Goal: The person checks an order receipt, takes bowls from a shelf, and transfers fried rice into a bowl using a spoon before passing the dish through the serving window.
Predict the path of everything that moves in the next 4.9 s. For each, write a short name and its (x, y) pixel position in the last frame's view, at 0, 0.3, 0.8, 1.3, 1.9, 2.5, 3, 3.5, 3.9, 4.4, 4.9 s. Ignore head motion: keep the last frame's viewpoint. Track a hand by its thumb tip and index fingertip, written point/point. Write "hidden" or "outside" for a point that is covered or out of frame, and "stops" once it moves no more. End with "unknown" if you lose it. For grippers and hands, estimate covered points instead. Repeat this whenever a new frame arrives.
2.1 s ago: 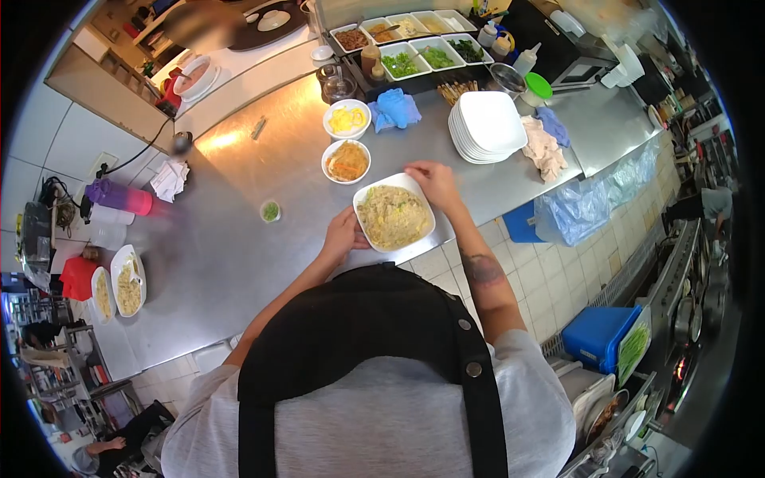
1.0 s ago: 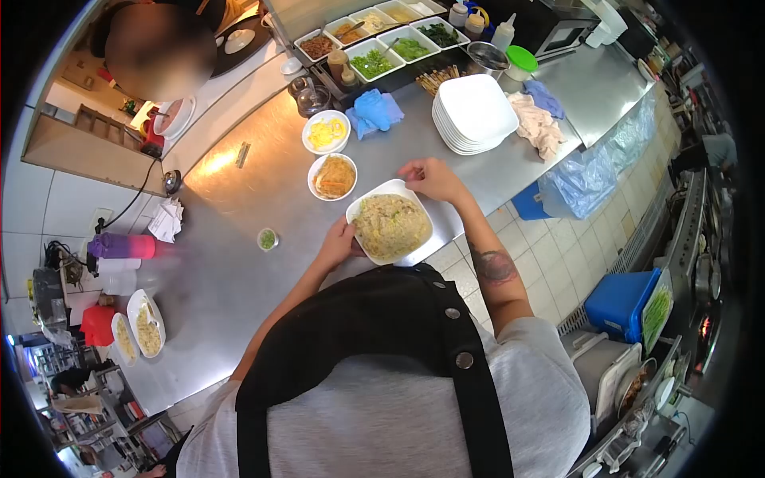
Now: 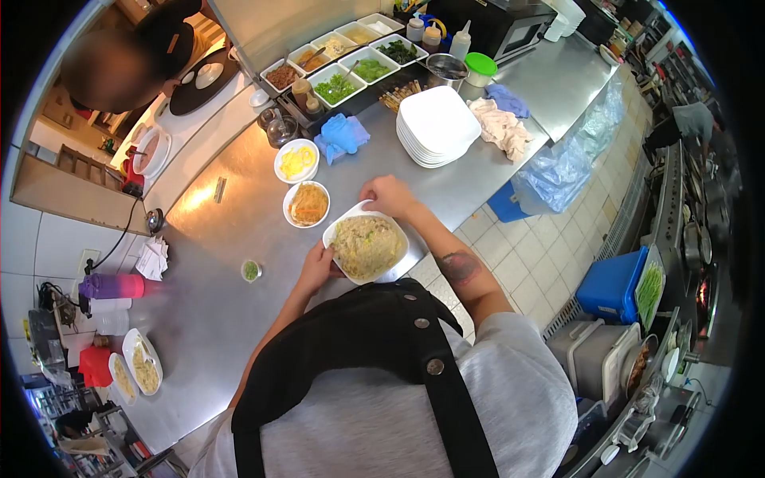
square white bowl of fried rice: (366, 244) (357, 241) (235, 210) (215, 162) (211, 135) stops
wooden clothespin: (220, 189) (220, 189) (220, 189) hidden hidden (220, 185) (220, 193) (328, 195) (363, 233) (367, 240) (368, 243)
left hand: (333, 247)/(339, 240) (327, 254)/(334, 244) (234, 252)/(241, 244) (215, 201)/(218, 191) (220, 175)/(228, 176) (221, 194)/(218, 181) (221, 200)/(218, 195) (331, 206)/(329, 198) (366, 244)/(363, 236) (377, 258)/(373, 248) (377, 259)/(372, 251)
right hand: (368, 207)/(366, 197) (361, 170)/(366, 163) (336, 140)/(337, 133) (386, 199)/(389, 176) (394, 202)/(399, 188) (394, 201)/(399, 189) (395, 202)/(401, 191) stops

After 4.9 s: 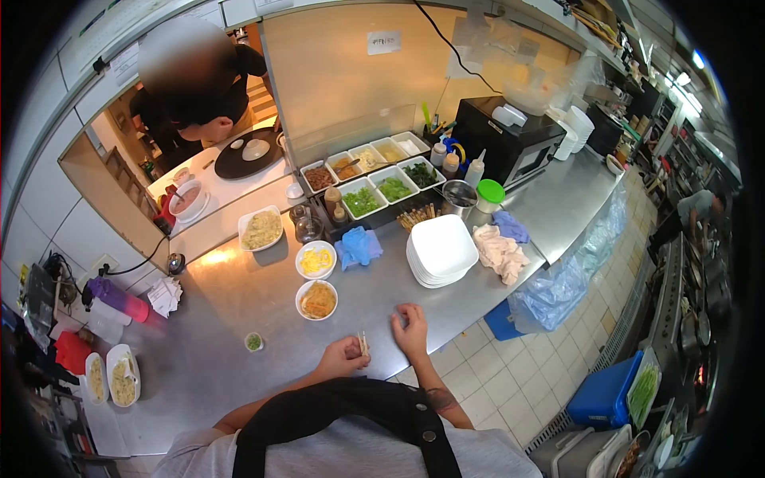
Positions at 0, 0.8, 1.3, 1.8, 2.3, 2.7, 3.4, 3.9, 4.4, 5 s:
wooden clothespin: (363, 344) (369, 349) (367, 352) (368, 348) (371, 347) (376, 348) (380, 355) stops
left hand: (368, 359)/(366, 352) (369, 364)/(366, 355) (369, 363)/(367, 356) (369, 363)/(366, 356) (368, 360)/(368, 355) (369, 360)/(368, 359) (371, 361)/(370, 361) (372, 363)/(367, 368) stops

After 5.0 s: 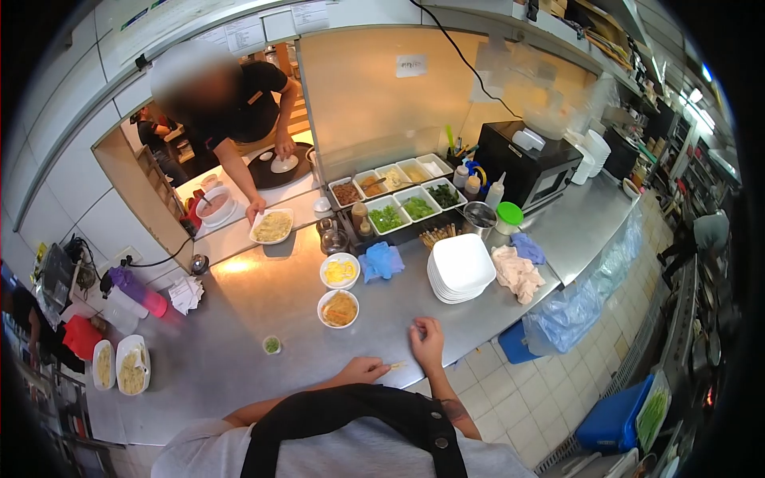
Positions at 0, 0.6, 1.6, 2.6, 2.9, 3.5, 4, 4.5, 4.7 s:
wooden clothespin: (394, 366) (401, 368) (394, 359) (406, 332) (406, 334) (406, 331) (405, 332) (410, 323) (410, 321)
left hand: (388, 368)/(377, 375) (393, 373)/(380, 380) (385, 373)/(381, 378) (364, 378)/(361, 357) (365, 380)/(362, 358) (360, 386)/(373, 362) stops
right hand: (415, 327)/(420, 321) (416, 329)/(419, 325) (407, 337)/(397, 345) (418, 328)/(419, 339) (414, 329)/(421, 336) (414, 329)/(419, 331) (416, 328)/(417, 330) (417, 328)/(418, 326) (418, 327)/(418, 323)

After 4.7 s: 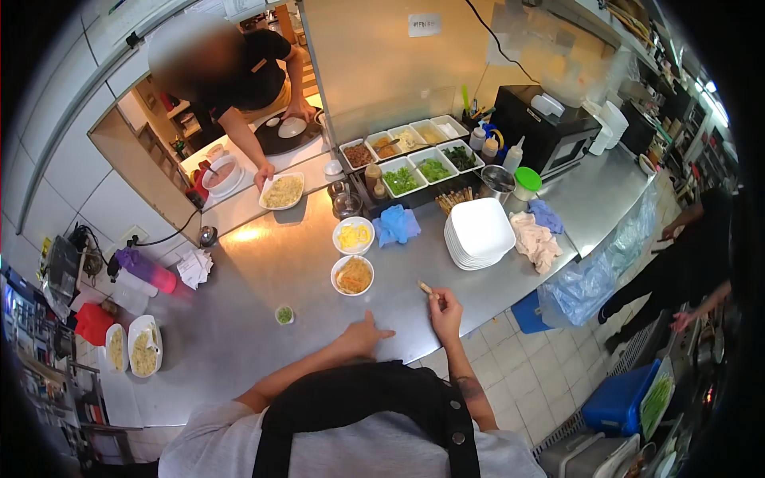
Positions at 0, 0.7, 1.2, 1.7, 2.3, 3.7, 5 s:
small cup of chopped green onions: (285, 315) (285, 315) (286, 310) (320, 293) (319, 277) hidden hidden
left hand: (371, 360)/(393, 334) (340, 350)/(339, 332) (300, 317)/(278, 300) (328, 300)/(316, 284) (342, 334)/(327, 313) (578, 287)/(576, 285) (591, 200)/(583, 191)
right hand: (435, 294)/(435, 291) (436, 292)/(439, 285) (429, 296)/(431, 290) (431, 296)/(432, 291) (434, 294)/(443, 284) (538, 415)/(537, 414) (596, 70)/(595, 72)

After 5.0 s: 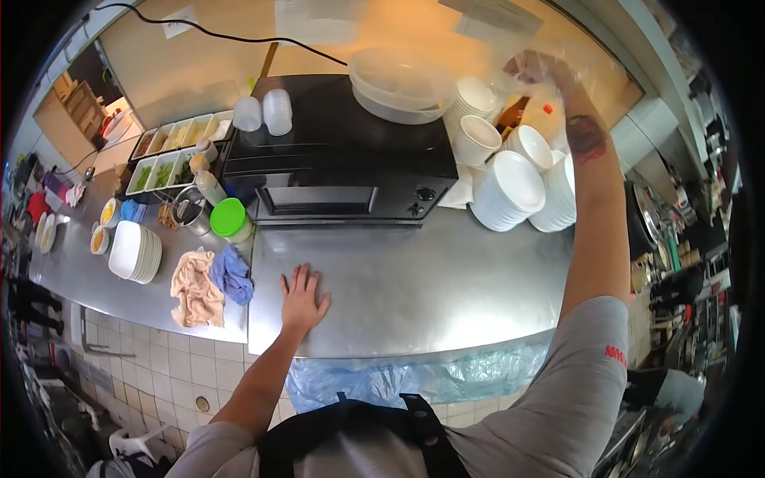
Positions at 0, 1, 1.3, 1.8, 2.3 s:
clear plastic bag: (544, 72) (524, 129) (563, 86) (542, 106) (537, 112)
right hand: (517, 63)/(513, 67) (487, 78)/(489, 75) (586, 62)/(580, 56) (526, 61)/(527, 54) (544, 40)/(548, 35)

